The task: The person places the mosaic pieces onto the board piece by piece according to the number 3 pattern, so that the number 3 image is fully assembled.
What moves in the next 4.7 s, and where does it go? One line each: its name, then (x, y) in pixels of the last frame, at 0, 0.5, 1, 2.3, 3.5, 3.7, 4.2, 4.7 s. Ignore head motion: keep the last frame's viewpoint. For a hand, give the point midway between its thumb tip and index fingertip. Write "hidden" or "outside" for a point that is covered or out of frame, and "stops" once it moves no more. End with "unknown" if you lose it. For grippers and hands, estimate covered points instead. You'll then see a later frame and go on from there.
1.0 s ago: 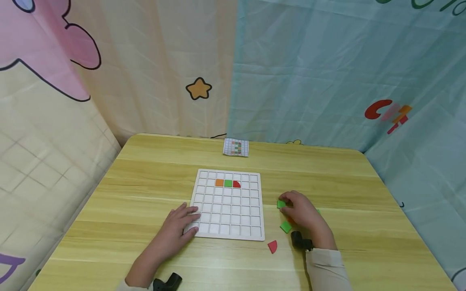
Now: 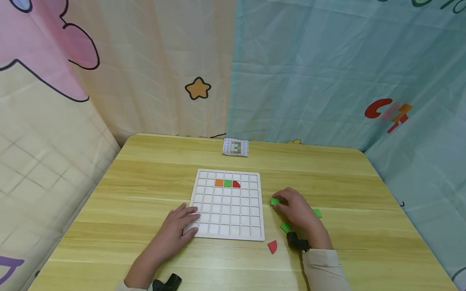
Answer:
green square mosaic tile: (275, 201) (261, 197) (248, 192) (236, 191) stops
right hand: (272, 203) (258, 199) (245, 194) (234, 193) (234, 193) (236, 192) (253, 189) (279, 190)

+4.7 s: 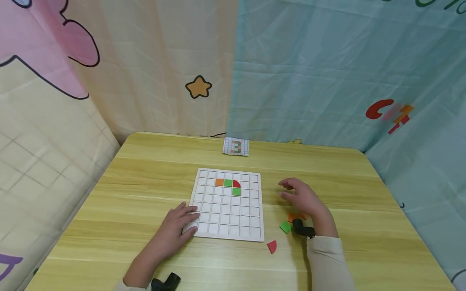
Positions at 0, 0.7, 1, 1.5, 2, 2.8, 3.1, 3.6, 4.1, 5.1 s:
green square mosaic tile: (299, 199) (299, 199) (299, 199) (300, 199) (298, 199) (298, 198) (296, 197) (290, 195) (275, 192) (241, 191)
right hand: (279, 190) (297, 196) (299, 199) (298, 200) (297, 202) (297, 199) (295, 198) (289, 196) (273, 194) (239, 192)

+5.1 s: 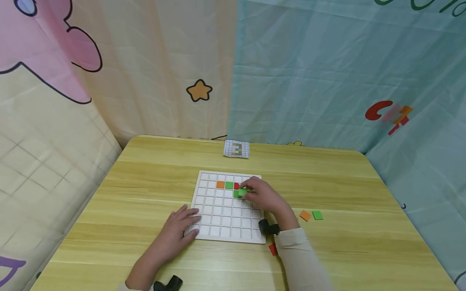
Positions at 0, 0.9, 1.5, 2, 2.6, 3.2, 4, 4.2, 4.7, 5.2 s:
green square mosaic tile: (242, 192) (229, 198) stops
right hand: (240, 194) (226, 200) (226, 202) (226, 202) (231, 200) (257, 200) (288, 211) (290, 214) (291, 217) (291, 220)

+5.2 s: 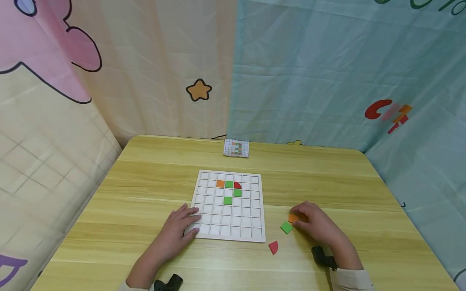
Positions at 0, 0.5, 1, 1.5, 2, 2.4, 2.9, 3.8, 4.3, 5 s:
orange square mosaic tile: (293, 218) (294, 218) (293, 218) (293, 218) (292, 215) (288, 210) (272, 204) (252, 201) (241, 199) (237, 201)
right hand: (291, 219) (291, 220) (291, 220) (292, 219) (290, 217) (286, 213) (269, 206) (250, 202) (240, 202) (236, 203)

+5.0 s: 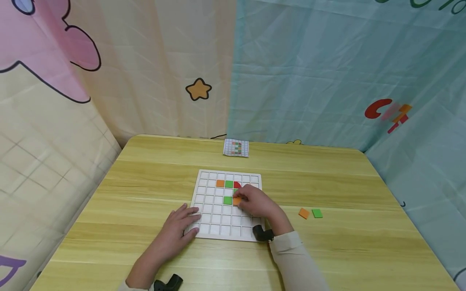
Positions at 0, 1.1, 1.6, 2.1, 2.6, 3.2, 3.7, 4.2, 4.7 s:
right hand: (236, 203) (236, 201) (250, 199) (277, 197) (303, 202) (317, 210) (315, 213) stops

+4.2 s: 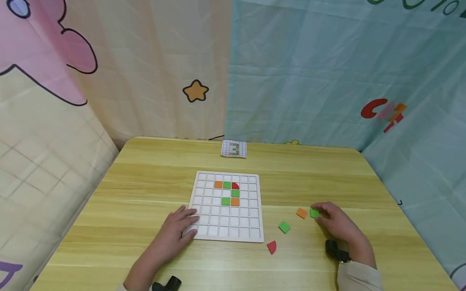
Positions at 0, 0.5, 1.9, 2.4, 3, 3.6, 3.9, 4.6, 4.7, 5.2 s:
green square mosaic tile: (315, 213) (314, 213) (313, 209) (304, 206) (287, 205) (269, 201) (257, 201) (242, 205) (239, 206) (236, 209)
right hand: (314, 214) (313, 215) (313, 211) (304, 207) (286, 206) (267, 202) (254, 202) (239, 207) (237, 208) (234, 211)

